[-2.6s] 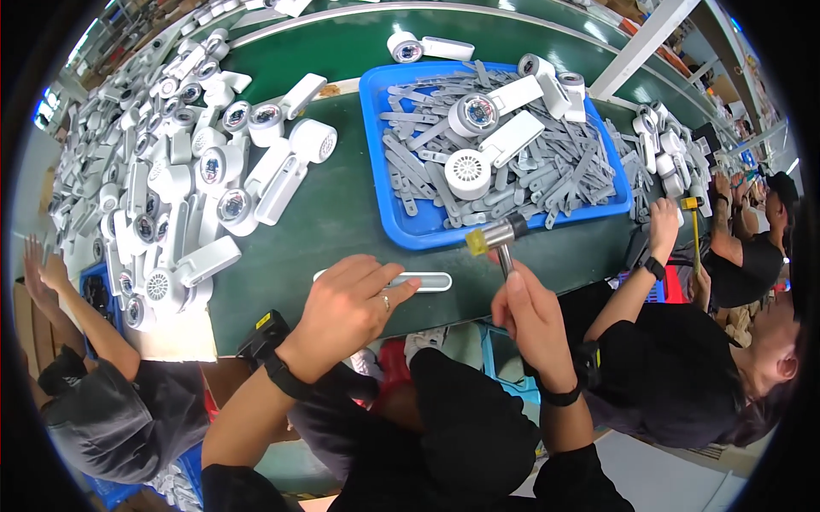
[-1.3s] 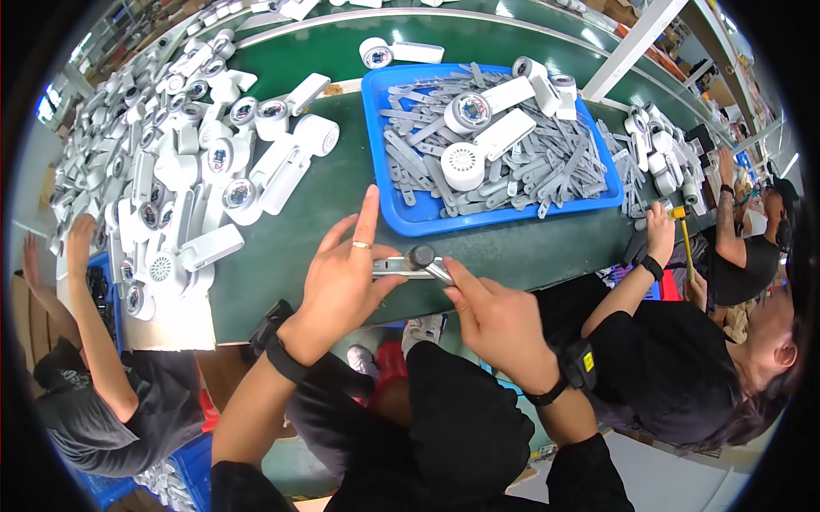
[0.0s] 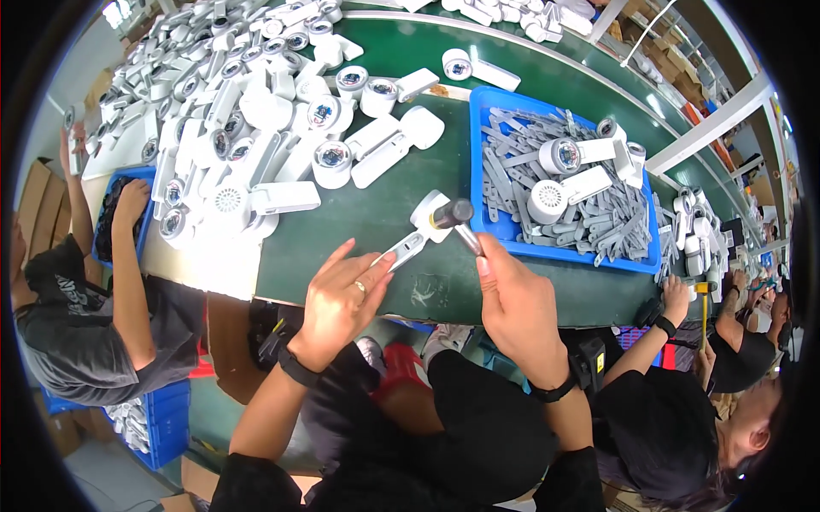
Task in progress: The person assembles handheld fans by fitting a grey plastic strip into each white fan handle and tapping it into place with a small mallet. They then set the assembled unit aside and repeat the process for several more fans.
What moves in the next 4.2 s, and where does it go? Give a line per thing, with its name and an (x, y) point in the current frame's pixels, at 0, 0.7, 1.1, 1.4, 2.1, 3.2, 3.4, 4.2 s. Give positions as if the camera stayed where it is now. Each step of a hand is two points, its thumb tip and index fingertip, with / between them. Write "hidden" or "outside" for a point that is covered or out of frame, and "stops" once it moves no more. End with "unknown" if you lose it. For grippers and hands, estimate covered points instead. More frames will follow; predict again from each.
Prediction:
small mallet with yellow and black head: (466, 234) (436, 247) (419, 255) (420, 256) (500, 258) (574, 272) (573, 273) (554, 288)
white handheld fan: (413, 239) (412, 240) (410, 236) (410, 236) (449, 263) stops
left hand: (385, 278)/(393, 256) (384, 275)/(377, 235) (385, 276)/(340, 215) (384, 274)/(353, 222) (439, 294)/(435, 291) (501, 195)/(517, 188) (508, 195)/(519, 191) (515, 295)/(520, 274)
right hand: (480, 266)/(477, 242) (460, 272)/(453, 239) (440, 279)/(435, 253) (441, 282)/(437, 257) (488, 284)/(495, 260) (555, 274)/(543, 279) (554, 272)/(542, 277) (524, 299)/(515, 290)

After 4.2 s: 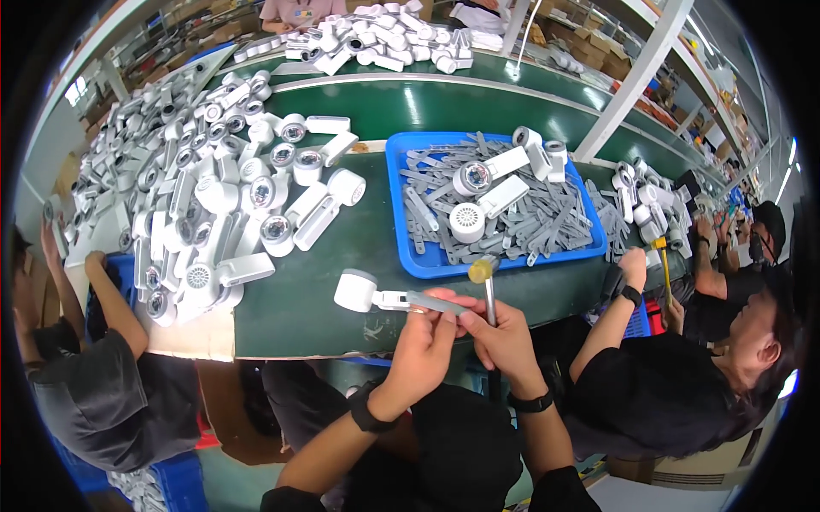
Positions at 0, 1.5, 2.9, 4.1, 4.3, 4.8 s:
small mallet with yellow and black head: (489, 297) (438, 276) (482, 298) (434, 300) (473, 286) (442, 286)
white handheld fan: (388, 298) (384, 295) (392, 292) (392, 295) (387, 299) (357, 286)
grey plastic strip: (437, 303) (408, 300) (418, 299) (412, 299) (414, 305) (342, 306)
left hand: (450, 312)/(451, 293) (391, 312)/(386, 295) (407, 310)/(413, 299) (402, 309)/(407, 235) (393, 313)/(414, 274) (332, 318)/(336, 295)
right hand: (463, 313)/(455, 308) (432, 300)/(427, 294) (489, 316)/(486, 294) (449, 321)/(444, 294) (475, 308)/(472, 284) (455, 306)/(448, 284)

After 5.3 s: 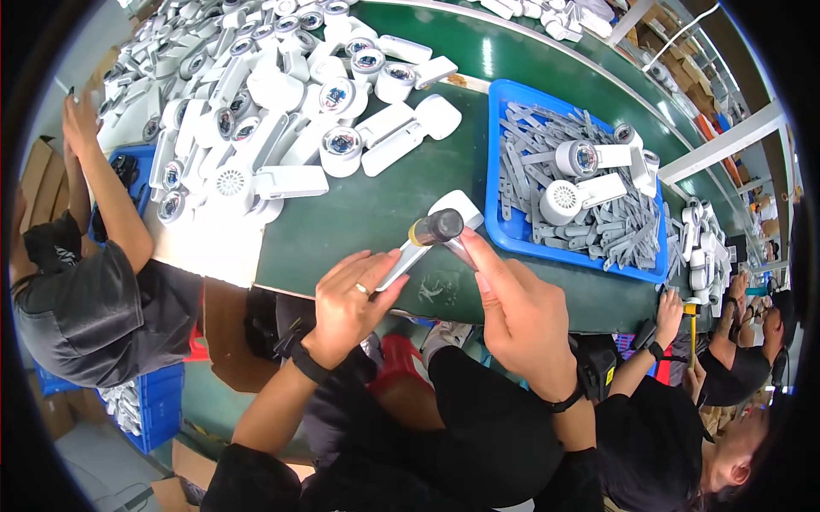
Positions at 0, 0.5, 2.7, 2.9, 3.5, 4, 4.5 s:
small mallet with yellow and black head: (454, 243) (434, 256) (575, 288) (581, 287) (580, 281) (583, 277) (587, 265)
white handheld fan: (580, 197) (580, 197) (539, 181) (463, 217) (447, 241) (464, 248) (464, 248)
left hand: (402, 277)/(400, 256) (405, 276)/(382, 264) (532, 161)/(515, 130) (440, 178)/(428, 168) (440, 223)/(424, 197) (517, 219)/(537, 222) (521, 194)/(525, 194)
right hand: (482, 282)/(467, 231) (475, 285)/(450, 246) (549, 292)/(539, 290) (555, 291)/(545, 287) (553, 285)/(542, 284) (557, 278)/(545, 278) (570, 270)/(553, 249)

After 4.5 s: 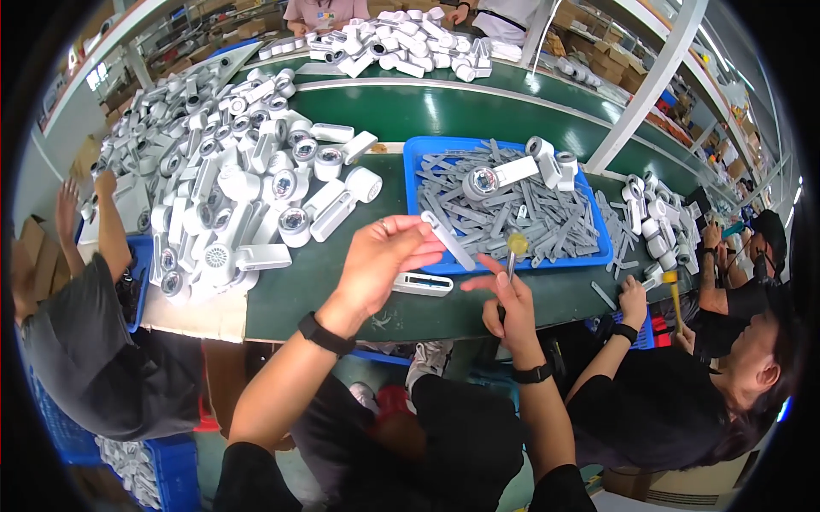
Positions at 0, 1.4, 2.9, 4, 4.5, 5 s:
small mallet with yellow and black head: (511, 266) (467, 274) (455, 279) (460, 279) (477, 308) (458, 304)
grey plastic strip: (448, 241) (420, 294) (421, 296) (433, 297) (431, 296) (423, 293)
left hand: (424, 225)/(433, 224) (400, 302)/(400, 282) (395, 304)/(396, 284) (418, 305)/(426, 292) (415, 306)/(425, 291) (412, 304)/(414, 231)
right hand: (495, 275)/(478, 263) (445, 296)/(438, 292) (440, 290)/(442, 307) (458, 301)/(449, 292) (491, 331)/(489, 308) (473, 325)/(471, 299)

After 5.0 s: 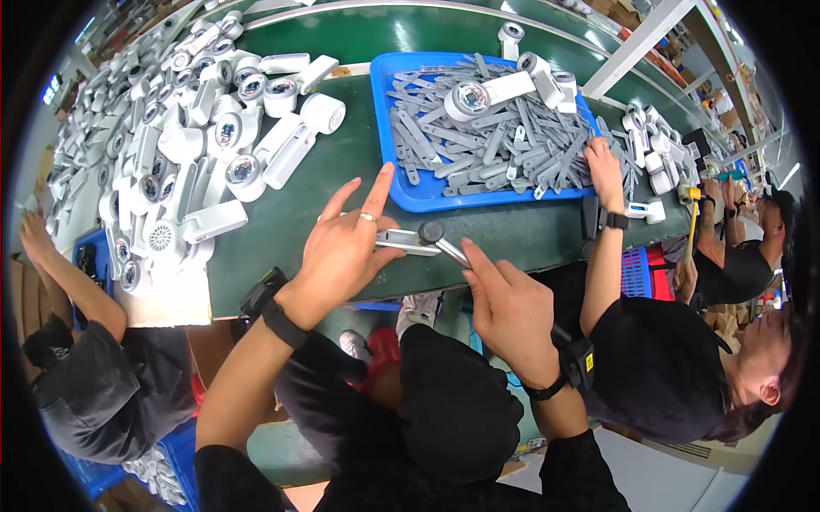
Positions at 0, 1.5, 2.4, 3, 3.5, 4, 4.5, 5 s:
small mallet with yellow and black head: (450, 250) (440, 239) (530, 208) (526, 204) (518, 196) (531, 215) (470, 224) (473, 219)
white handheld fan: (381, 238) (359, 221) (381, 238) stops
grey plastic strip: hidden hidden hidden hidden (435, 176) (451, 211) (409, 240) (406, 236)
left hand: (394, 252)/(389, 165) (362, 227)/(367, 243) (412, 167)/(431, 157) (448, 150)/(445, 145) (439, 185)/(429, 177) (382, 223)/(378, 200) (382, 247)/(377, 219) (376, 250)/(370, 210)
right hand: (470, 274)/(466, 243) (418, 268)/(415, 265) (505, 213)/(490, 211) (501, 212)/(487, 209) (494, 207)/(476, 210) (491, 220)/(480, 228) (446, 247)/(436, 253) (443, 237)/(432, 227)

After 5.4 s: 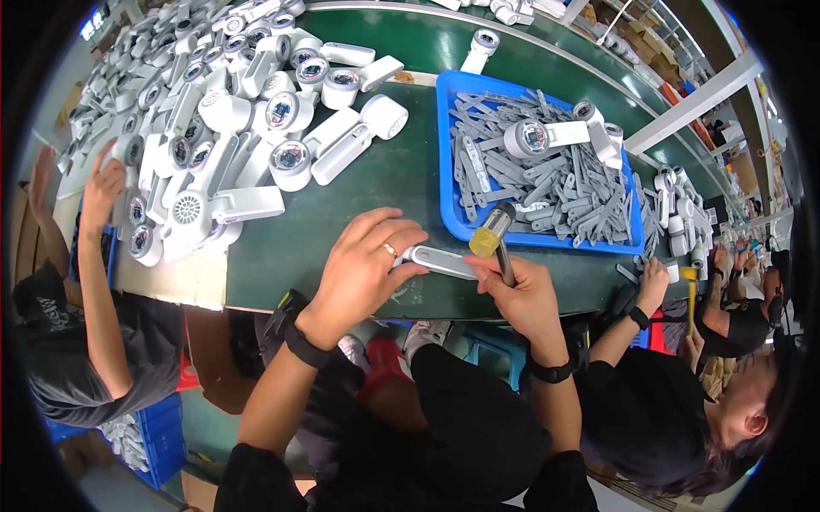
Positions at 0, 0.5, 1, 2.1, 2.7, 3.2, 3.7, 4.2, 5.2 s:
small mallet with yellow and black head: (502, 253) (497, 250) (492, 250) (510, 277) (517, 275) (472, 259) (432, 220) (423, 221) (391, 239)
white handheld fan: (420, 256) (423, 259) (419, 255) (429, 252) (424, 252) (392, 242) (386, 225) (392, 222) (382, 227)
grey plastic strip: (443, 261) (446, 265) (444, 261) (460, 262) (456, 262) (380, 267) (370, 241) (374, 238) (356, 254)
left hand: (418, 269)/(421, 235) (418, 273)/(420, 251) (409, 271)/(419, 242) (442, 271)/(454, 261) (425, 265)/(442, 261) (378, 289)/(378, 253) (353, 271)/(358, 246) (353, 268)/(360, 244) (358, 268)/(304, 214)
right hand: (479, 269)/(467, 257) (478, 266)/(466, 259) (471, 256)/(455, 260) (520, 310)/(529, 273) (520, 308)/(529, 272) (496, 290)/(494, 262) (464, 257)/(456, 225) (460, 252)/(450, 220) (431, 272)/(414, 240)

